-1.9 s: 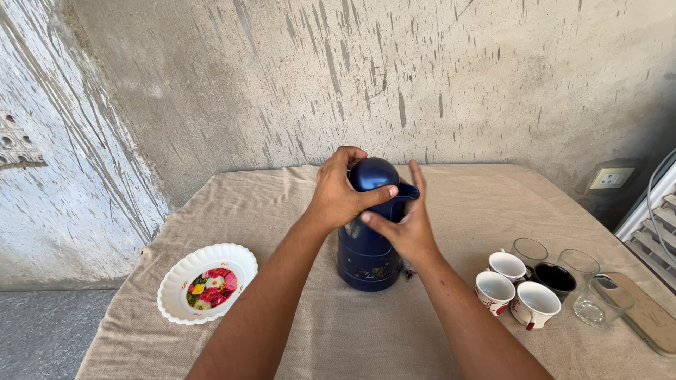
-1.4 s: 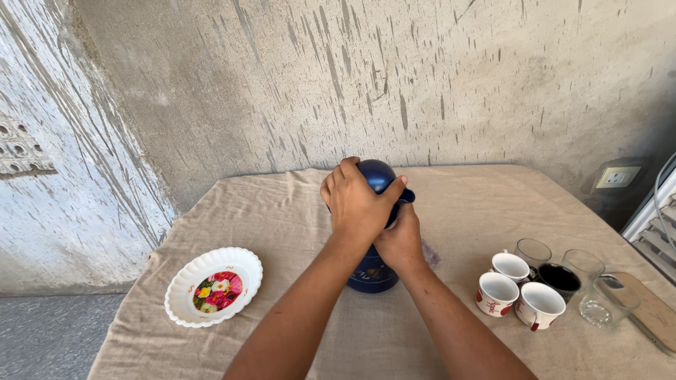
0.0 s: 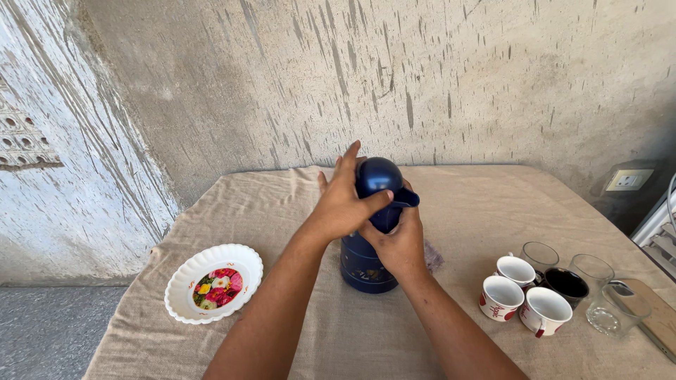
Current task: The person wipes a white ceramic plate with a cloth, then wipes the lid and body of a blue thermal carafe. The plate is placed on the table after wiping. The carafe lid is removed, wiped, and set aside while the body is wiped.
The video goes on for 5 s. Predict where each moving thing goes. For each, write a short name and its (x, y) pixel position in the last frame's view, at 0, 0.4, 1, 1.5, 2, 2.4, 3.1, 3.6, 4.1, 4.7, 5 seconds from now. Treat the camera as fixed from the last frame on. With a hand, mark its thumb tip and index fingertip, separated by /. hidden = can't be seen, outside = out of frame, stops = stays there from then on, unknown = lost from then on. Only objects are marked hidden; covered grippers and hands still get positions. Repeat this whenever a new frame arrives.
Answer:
blue thermal carafe body: (370, 243) (370, 243) (359, 233) (326, 217) stops
round blue carafe lid: (378, 178) (379, 177) (355, 166) (341, 174) (394, 238) (392, 249) (382, 241) (370, 247) (369, 229) (368, 242) (374, 240)
grayish-purple wiping cloth: (430, 256) (430, 256) (430, 256) (430, 256) (410, 235) (404, 227) (379, 213) (351, 215) (359, 208) (331, 229) (347, 216)
left hand: (399, 198)/(354, 144) (400, 195)/(356, 149) (382, 174)/(337, 144) (371, 186)/(322, 145) (421, 262)/(379, 200) (406, 266)/(382, 225) (390, 237)/(364, 222) (363, 229)/(372, 227) (344, 223)/(366, 215) (359, 232)/(367, 215) (361, 231)/(367, 218)
right hand: (356, 219)/(389, 180) (354, 219)/(390, 180) (348, 205)/(380, 171) (317, 201)/(327, 180) (392, 255)/(403, 217) (412, 237)/(414, 225) (408, 229)/(400, 209) (385, 241)/(380, 222) (388, 228)/(388, 209) (386, 240)/(369, 227) (389, 229)/(384, 211)

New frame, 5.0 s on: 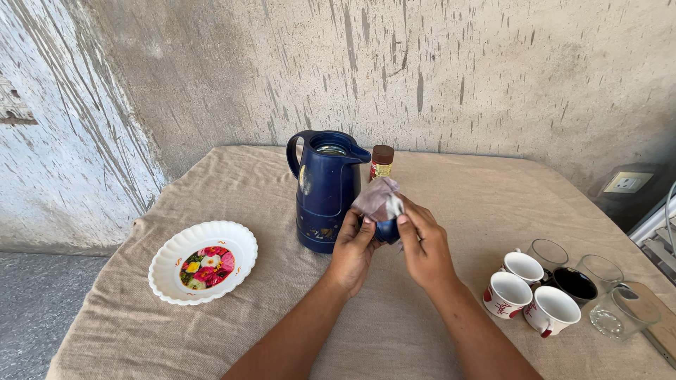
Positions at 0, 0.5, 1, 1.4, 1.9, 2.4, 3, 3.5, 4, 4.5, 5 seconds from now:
round blue carafe lid: (383, 226) (385, 227) (374, 231) (390, 229) (391, 233) (383, 235) (395, 231) (380, 241) (395, 231) (383, 229) (379, 218)
grayish-purple wiping cloth: (378, 199) (394, 199) (387, 215) (399, 203) (396, 210) (394, 215) (406, 203) (391, 222) (408, 204) (396, 204) (391, 204)
left hand: (371, 216)/(375, 203) (391, 229)/(384, 205) (381, 223)/(387, 216) (397, 235)/(385, 205) (394, 231)/(391, 210) (384, 231)/(390, 222) (401, 235)/(393, 208) (383, 225)/(398, 225) (390, 228)/(394, 214) (359, 210)/(395, 230) (372, 220)/(381, 203)
right hand: (402, 216)/(396, 196) (407, 212)/(405, 193) (391, 228)/(381, 202) (410, 215)/(394, 198) (407, 218)/(392, 200) (397, 228)/(383, 209) (414, 213)/(399, 201) (386, 235)/(378, 218) (411, 216)/(399, 199) (404, 216)/(393, 193) (408, 218)/(402, 187)

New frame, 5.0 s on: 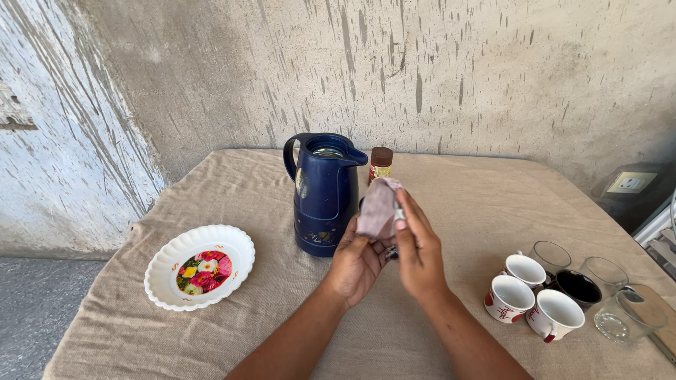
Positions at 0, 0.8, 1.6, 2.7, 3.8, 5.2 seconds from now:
round blue carafe lid: (375, 222) (395, 229) (390, 242) (388, 232) (371, 217) (400, 233)
grayish-purple wiping cloth: (379, 209) (400, 206) (384, 221) (388, 214) (381, 212) (410, 208)
left hand: (368, 223)/(378, 207) (377, 225)/(391, 217) (374, 226)/(395, 224) (382, 226)/(388, 226) (377, 234)/(366, 207) (401, 239)/(395, 219)
right hand: (403, 221)/(398, 191) (418, 210)/(399, 199) (401, 227)/(384, 212) (405, 221)/(392, 200) (395, 231)/(404, 195) (426, 214)/(404, 208)

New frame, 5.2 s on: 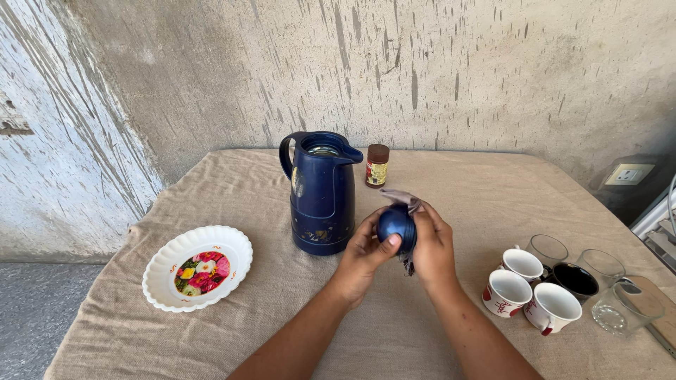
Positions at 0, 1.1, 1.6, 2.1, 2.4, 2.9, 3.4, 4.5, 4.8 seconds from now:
round blue carafe lid: (395, 228) (396, 239) (378, 216) (385, 219) (379, 217) (385, 218) (377, 210) (375, 219) (376, 223)
grayish-purple wiping cloth: (405, 203) (388, 209) (383, 202) (389, 201) (388, 210) (392, 205) (402, 207) (374, 198) (375, 206)
left hand: (395, 234)/(390, 214) (375, 221)/(403, 237) (377, 220)/(369, 208) (386, 225)/(372, 211) (380, 222)/(370, 207) (385, 223)/(372, 208) (377, 220)/(364, 202) (372, 219)/(387, 220) (384, 232)/(375, 205)
right hand: (420, 208)/(399, 203) (407, 211)/(390, 200) (400, 212)/(395, 190) (406, 209)/(398, 192) (406, 214)/(398, 198) (411, 212)/(402, 195) (413, 213)/(407, 197) (380, 245)/(390, 192) (398, 229)/(388, 193)

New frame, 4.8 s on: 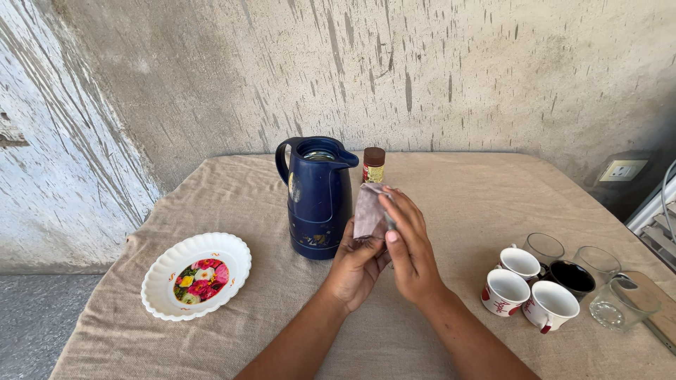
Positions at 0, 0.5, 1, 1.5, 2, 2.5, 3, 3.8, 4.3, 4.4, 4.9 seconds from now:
round blue carafe lid: (372, 227) (373, 230) (372, 230) (384, 229) (378, 240) (388, 236) (385, 238) (376, 222) (376, 227) (373, 228) (411, 230)
grayish-purple wiping cloth: (370, 211) (370, 213) (370, 212) (388, 208) (375, 223) (387, 211) (384, 214) (384, 206) (382, 210) (380, 213) (448, 203)
left hand: (379, 236)/(370, 209) (370, 225)/(376, 217) (352, 219)/(381, 219) (395, 245)/(377, 208) (356, 220)/(389, 241) (402, 256)/(382, 216) (367, 221)/(392, 238) (374, 227)/(371, 224) (382, 229)/(373, 222) (375, 224)/(371, 226) (423, 251)/(389, 217)
right hand: (392, 233)/(382, 197) (391, 229)/(379, 203) (383, 234)/(381, 199) (399, 218)/(389, 200) (386, 238)/(376, 215) (399, 217)/(384, 209) (400, 223)/(383, 207) (406, 217)/(393, 189) (395, 217)/(388, 200) (396, 218)/(388, 203) (472, 200)/(456, 189)

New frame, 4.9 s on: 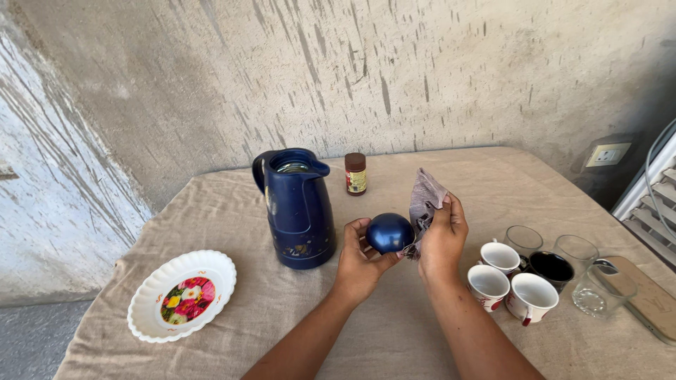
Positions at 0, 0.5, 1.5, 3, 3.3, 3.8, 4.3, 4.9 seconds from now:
blue thermal carafe body: (300, 210) (300, 210) (302, 208) (344, 234) (344, 233) (349, 234) (357, 236) (360, 235)
round blue carafe lid: (389, 233) (406, 230) (395, 218) stops
grayish-purple wiping cloth: (426, 204) (445, 200) (414, 200) (335, 227) (337, 222) (333, 232) (326, 239) (335, 226)
left hand: (403, 253)/(370, 221) (415, 251)/(388, 217) (327, 180)/(311, 161) (298, 243)/(319, 253) (314, 249)/(331, 268) (328, 261)/(334, 258) (338, 274)/(334, 284) (341, 278)/(332, 273)
right hand: (448, 199)/(433, 189) (459, 201)/(454, 189) (425, 203)/(419, 191) (333, 245)/(333, 214) (337, 238)/(338, 211) (334, 244)/(328, 219) (327, 251)/(318, 229) (341, 238)/(336, 215)

